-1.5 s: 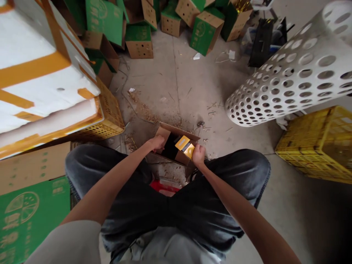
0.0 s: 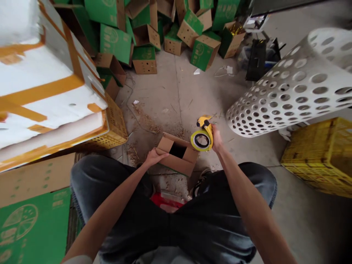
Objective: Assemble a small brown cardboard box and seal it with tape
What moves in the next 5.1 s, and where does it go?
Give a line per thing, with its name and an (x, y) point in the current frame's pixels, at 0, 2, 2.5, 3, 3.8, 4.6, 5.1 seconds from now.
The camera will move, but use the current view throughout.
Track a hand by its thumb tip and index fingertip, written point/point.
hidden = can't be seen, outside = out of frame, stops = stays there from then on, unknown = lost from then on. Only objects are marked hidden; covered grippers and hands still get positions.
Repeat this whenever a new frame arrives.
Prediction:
small brown cardboard box: (177, 154) (176, 158) (175, 158) (174, 157) (169, 157) stops
left hand: (167, 154)/(160, 150) (167, 146)/(164, 144) (166, 149)/(163, 144) (167, 145)/(163, 144) (162, 139)/(166, 144) (164, 143)/(166, 143) (162, 139)/(164, 139)

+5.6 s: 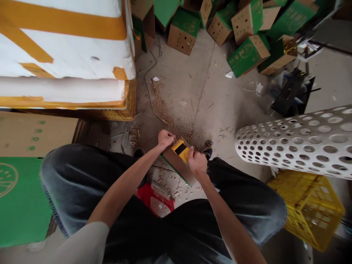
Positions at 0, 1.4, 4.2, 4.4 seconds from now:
yellow tape dispenser: (182, 151) (184, 154) (187, 159) (187, 159)
left hand: (173, 137)/(175, 137) (161, 125)/(161, 128) (173, 135)/(165, 139) (172, 134)/(165, 138)
right hand: (191, 148)/(191, 157) (193, 152)/(193, 160) (195, 156)/(196, 163) (195, 156)/(196, 164)

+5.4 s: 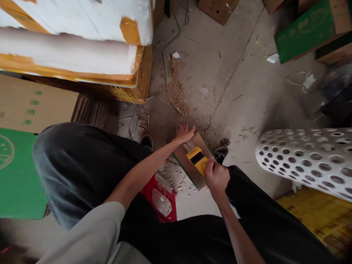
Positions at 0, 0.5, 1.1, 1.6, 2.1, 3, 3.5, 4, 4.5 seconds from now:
small brown cardboard box: (194, 160) (194, 160) (196, 160) (194, 159) (196, 164) (210, 173) (209, 173) (215, 179) (216, 184)
yellow tape dispenser: (199, 160) (198, 160) (199, 162) (198, 162) (196, 159) (205, 172) (205, 171) (211, 184) (217, 196)
left hand: (195, 126)/(188, 125) (191, 127)/(188, 125) (187, 128)/(188, 126) (188, 129)/(191, 125) (198, 128)/(198, 122) (201, 135)/(200, 129) (210, 150)/(206, 150) (209, 150)/(204, 148) (211, 154)/(205, 149)
right hand: (211, 159)/(209, 168) (211, 159)/(209, 168) (211, 160)/(208, 170) (211, 160)/(207, 169) (210, 158)/(207, 166) (213, 172)/(214, 181) (214, 171)/(213, 178) unknown

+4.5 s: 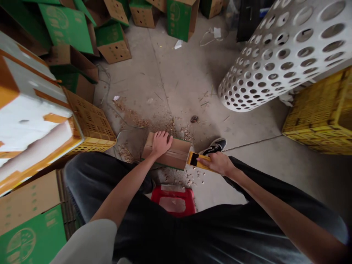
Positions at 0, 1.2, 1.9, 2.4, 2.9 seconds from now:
yellow tape dispenser: (197, 161) (200, 161) (220, 169) (206, 163) (194, 158)
left hand: (171, 136)/(169, 136) (188, 141)/(185, 143) stops
right hand: (199, 157)/(211, 164) (201, 159)/(209, 164) (223, 168)/(230, 174) unknown

